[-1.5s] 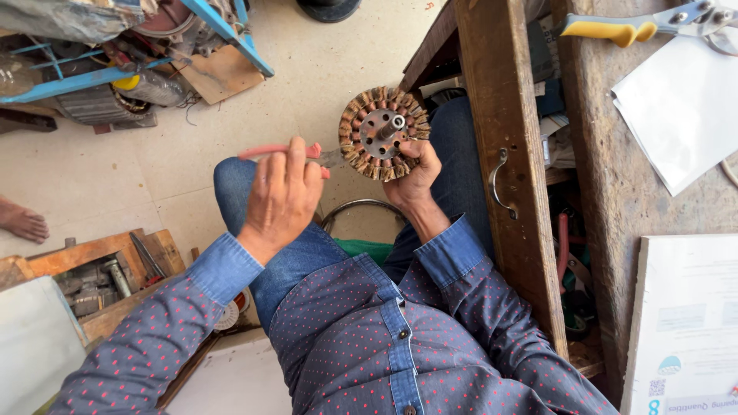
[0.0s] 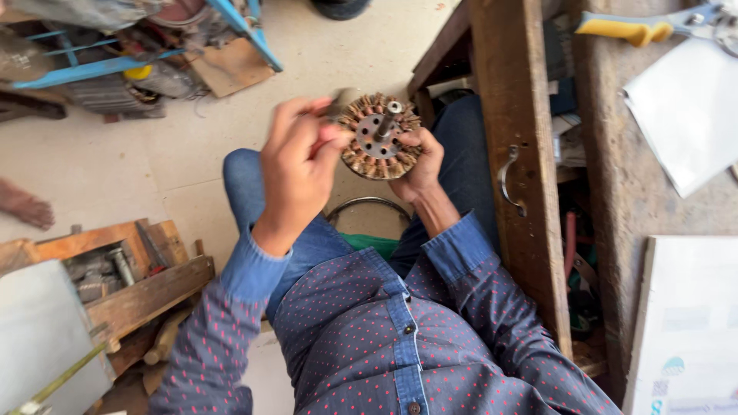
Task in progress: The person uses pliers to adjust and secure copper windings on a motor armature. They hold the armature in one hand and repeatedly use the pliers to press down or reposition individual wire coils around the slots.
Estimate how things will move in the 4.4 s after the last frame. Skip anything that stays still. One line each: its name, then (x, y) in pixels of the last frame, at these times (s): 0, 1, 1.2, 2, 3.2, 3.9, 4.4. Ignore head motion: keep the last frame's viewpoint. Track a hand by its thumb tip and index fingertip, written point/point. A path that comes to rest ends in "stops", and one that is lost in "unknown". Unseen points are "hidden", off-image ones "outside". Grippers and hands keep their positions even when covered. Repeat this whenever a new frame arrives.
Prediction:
round motor armature with copper windings: (379, 136) (368, 127) (372, 133) (386, 119) (392, 116) (397, 117) (408, 114)
red-handled pliers: (329, 114) (342, 73) (353, 82) (286, 222) (336, 178) (342, 175) (352, 166)
left hand: (340, 135)/(324, 136) (363, 97)/(345, 90) (372, 104)/(355, 94) (298, 234)/(287, 238) (355, 196)/(337, 203) (364, 195)/(345, 193) (373, 185)/(359, 182)
right hand: (406, 138)/(383, 122) (390, 129)/(365, 120) (392, 129)/(369, 125) (403, 129)/(394, 111) (406, 130)/(400, 118) (407, 140)/(409, 118) (411, 138)/(417, 116)

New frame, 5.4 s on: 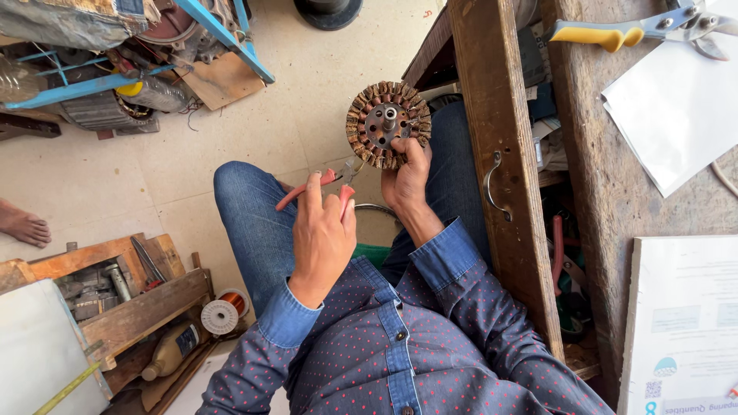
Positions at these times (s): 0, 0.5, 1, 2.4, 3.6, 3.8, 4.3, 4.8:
red-handled pliers: (332, 183) (334, 181) (336, 178) (339, 175) (346, 179) (349, 175) stops
left hand: (351, 205)/(337, 206) (355, 201)/(338, 203) (357, 197)/(340, 198) (359, 199)/(345, 202) (353, 186)/(334, 177) (357, 183)/(334, 171) (354, 177)/(330, 175) (351, 175)/(328, 163)

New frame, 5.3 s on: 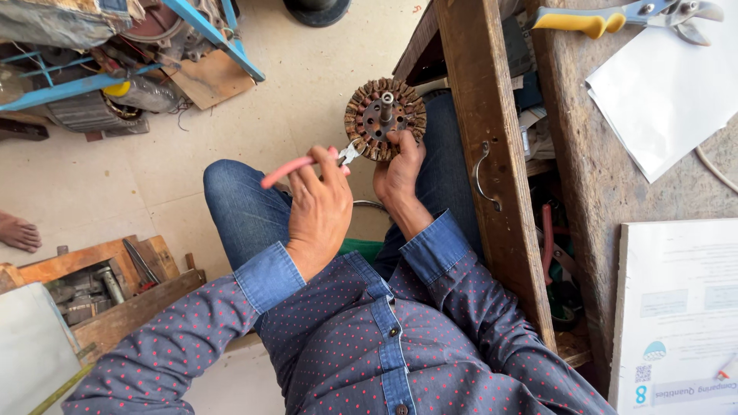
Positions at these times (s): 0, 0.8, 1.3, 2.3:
red-handled pliers: (327, 160) (308, 172) stops
left hand: (337, 164)/(314, 153) (329, 190)/(309, 192) stops
right hand: (395, 134)/(397, 131) (394, 136)/(385, 105) (394, 135)/(388, 115) (394, 137)/(379, 107)

